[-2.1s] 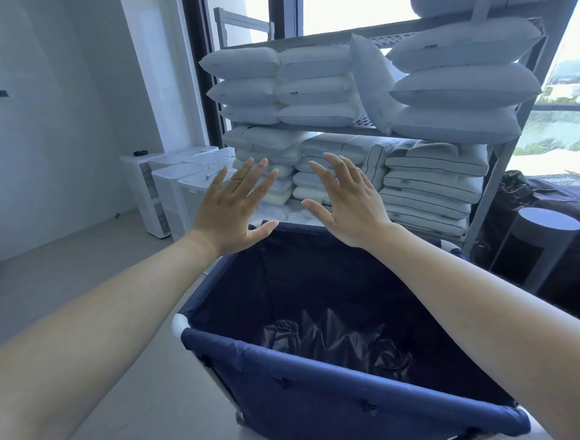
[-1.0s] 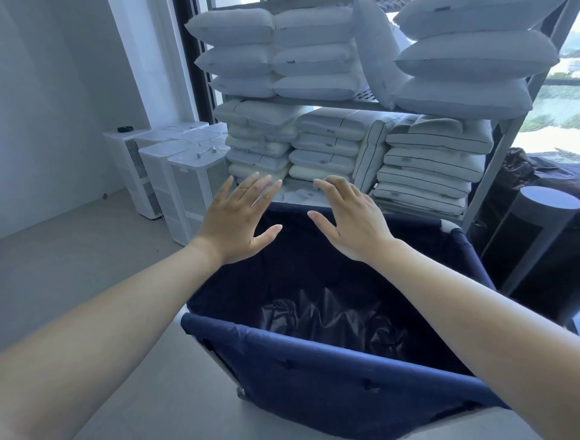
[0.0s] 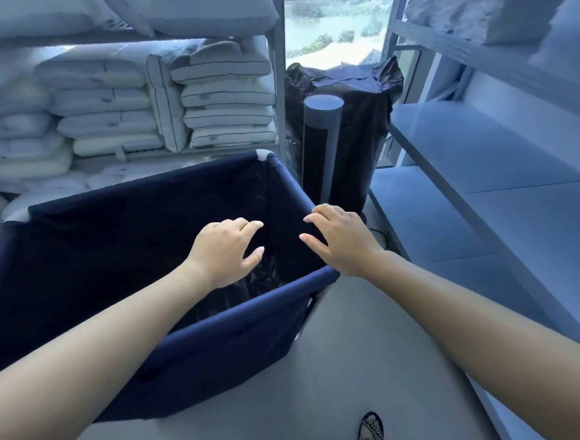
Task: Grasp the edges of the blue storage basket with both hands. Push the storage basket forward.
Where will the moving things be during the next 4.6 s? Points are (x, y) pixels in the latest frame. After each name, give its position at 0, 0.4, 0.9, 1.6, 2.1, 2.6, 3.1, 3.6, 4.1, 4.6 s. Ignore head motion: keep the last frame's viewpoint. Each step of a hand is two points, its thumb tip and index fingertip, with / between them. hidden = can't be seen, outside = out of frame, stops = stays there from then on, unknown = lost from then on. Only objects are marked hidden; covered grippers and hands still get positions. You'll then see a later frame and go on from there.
blue fabric storage basket cart: (159, 281) (159, 281) (159, 281) (159, 281) (159, 281) (159, 281) (159, 281) (219, 228) (224, 224) (226, 227)
left hand: (263, 245)/(261, 220) (392, 226)/(383, 210) (437, 204)/(427, 198) (382, 144)/(376, 140) (312, 143)/(301, 142) (300, 149)/(288, 150) (305, 189)/(289, 191) (308, 206)/(294, 213) (313, 207)/(311, 215) (314, 209)/(311, 217)
right hand: (302, 235)/(308, 221) (414, 221)/(411, 211) (464, 203)/(460, 201) (399, 143)/(396, 140) (326, 140)/(317, 137) (308, 144)/(296, 142) (303, 176)/(288, 178) (303, 197)/(288, 201) (303, 198)/(290, 202) (300, 188)/(287, 193)

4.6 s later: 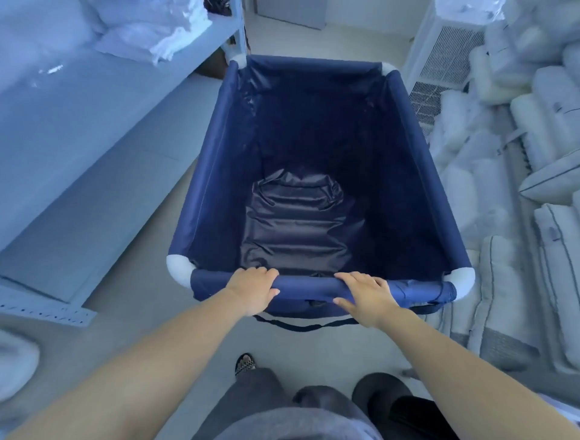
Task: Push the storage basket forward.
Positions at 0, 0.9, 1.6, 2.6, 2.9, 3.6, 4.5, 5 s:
blue fabric storage basket cart: (313, 191) (328, 218) (317, 217) (291, 188) (296, 177) (298, 161) (273, 158) (273, 167)
left hand: (276, 286)/(271, 278) (280, 334)/(267, 310) (265, 334)/(265, 317) (220, 282)/(223, 265) (227, 263)/(228, 250) (234, 245)/(231, 234) (192, 218)/(195, 209) (185, 228)/(188, 217)
right hand: (334, 293)/(336, 272) (344, 339)/(346, 313) (335, 342)/(349, 323) (275, 295)/(296, 285) (276, 277)/(297, 266) (278, 259)/(299, 253) (225, 239)/(251, 240) (218, 249)/(239, 250)

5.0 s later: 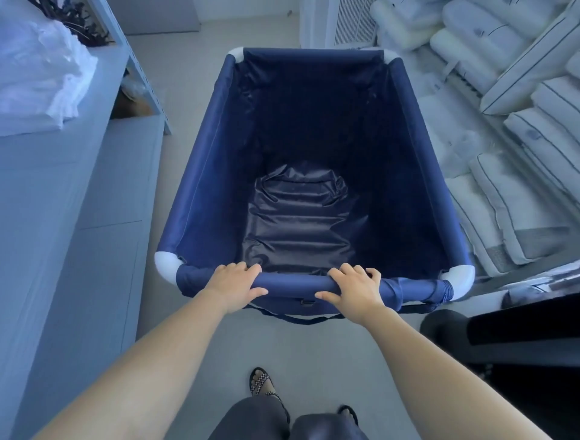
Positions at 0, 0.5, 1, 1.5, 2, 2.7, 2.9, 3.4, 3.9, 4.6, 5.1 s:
blue fabric storage basket cart: (313, 181) (317, 206) (312, 209) (296, 175) (279, 129) (265, 80) (261, 66) (249, 43) (240, 20) outside outside
left hand: (265, 286)/(254, 273) (282, 324)/(263, 320) (293, 322)/(278, 333) (290, 278)/(272, 281) (272, 212)/(258, 215) (259, 153)/(245, 154) (254, 144)/(241, 138) (248, 104)/(235, 108) (238, 74)/(228, 78) (231, 50)/(223, 48) (229, 25)/(221, 31)
right hand: (316, 289)/(328, 278) (334, 327)/(346, 307) (344, 330)/(353, 310) (328, 272)/(343, 265) (311, 191)/(322, 203) (291, 134)/(301, 145) (284, 118)/(295, 127) (272, 91)/(284, 99) (258, 67)/(270, 71) (250, 38)/(260, 43) (246, 22)/(256, 25)

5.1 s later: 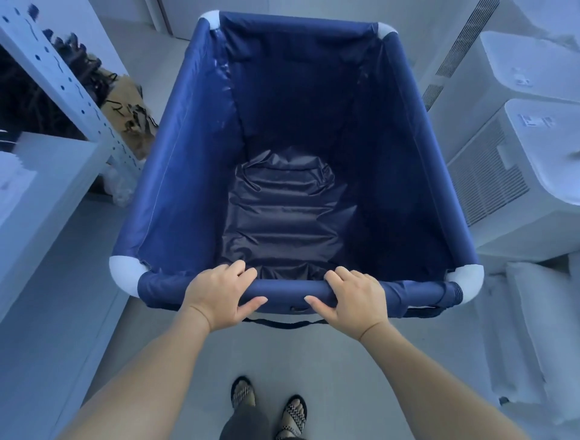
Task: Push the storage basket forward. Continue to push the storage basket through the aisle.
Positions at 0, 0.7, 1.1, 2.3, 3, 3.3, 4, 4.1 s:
blue fabric storage basket cart: (296, 168) (287, 83) (288, 54) outside outside outside outside outside
left hand: (262, 296)/(242, 286) (269, 184)/(253, 182) (271, 145)/(259, 145) (267, 51)/(264, 53) (263, 23)/(263, 26) (266, 11)/(265, 14) outside outside
right hand: (309, 293)/(333, 292) (305, 182)/(323, 183) (303, 140)/(317, 145) (290, 55)/(305, 60) (285, 29)/(300, 36) (286, 18)/(300, 25) outside/(306, 6) outside/(307, 4)

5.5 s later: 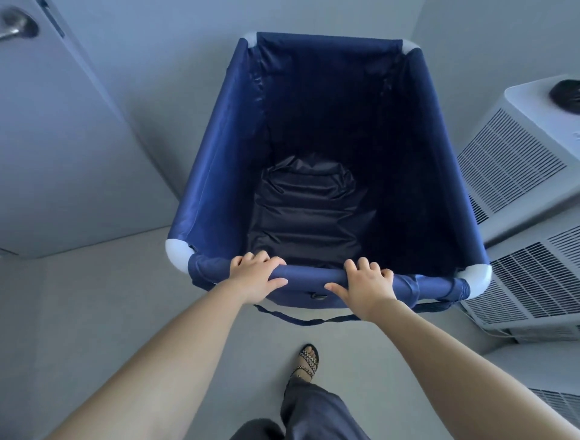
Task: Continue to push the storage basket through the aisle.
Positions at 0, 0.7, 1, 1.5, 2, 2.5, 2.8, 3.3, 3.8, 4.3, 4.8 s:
blue fabric storage basket cart: (326, 172) (337, 125) (341, 108) (355, 94) (363, 85) (367, 78) (368, 78) (355, 92) (334, 118) (303, 168) (285, 202)
left hand: (284, 274)/(283, 263) (287, 209)/(287, 205) (289, 187)/(289, 181) (292, 157)/(293, 153) (297, 139)/(300, 137) (303, 135)/(305, 133) (303, 135)/(305, 131) (289, 151)/(292, 143) (267, 183)/(269, 174) (236, 236)/(242, 227) (215, 299)/(221, 282)
right hand: (327, 280)/(347, 265) (321, 219)/(343, 212) (320, 198)/(342, 195) (318, 170)/(339, 174) (321, 154)/(342, 161) (327, 149)/(347, 155) (327, 150)/(346, 155) (316, 166)/(336, 169) (307, 202)/(320, 192) (290, 265)/(308, 248) (266, 317)/(291, 308)

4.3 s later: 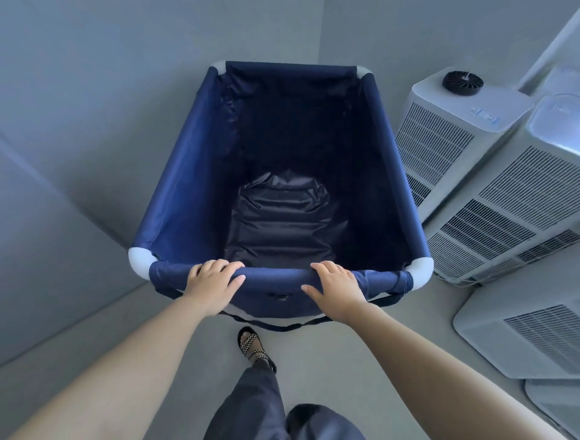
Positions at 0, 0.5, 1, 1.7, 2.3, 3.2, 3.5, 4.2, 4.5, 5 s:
blue fabric storage basket cart: (285, 191) (281, 225) (267, 239) (253, 269) (263, 292) (233, 359) (223, 368) (195, 358) (175, 359) (170, 346)
left hand: (240, 273)/(241, 262) (242, 343)/(240, 324) (228, 366)/(233, 341) (185, 390)/(196, 366) (181, 425)/(182, 397) outside outside outside outside outside
right hand: (303, 283)/(312, 262) (299, 340)/(315, 323) (293, 365)/(313, 346) (247, 410)/(277, 392) outside/(266, 430) outside outside outside outside outside

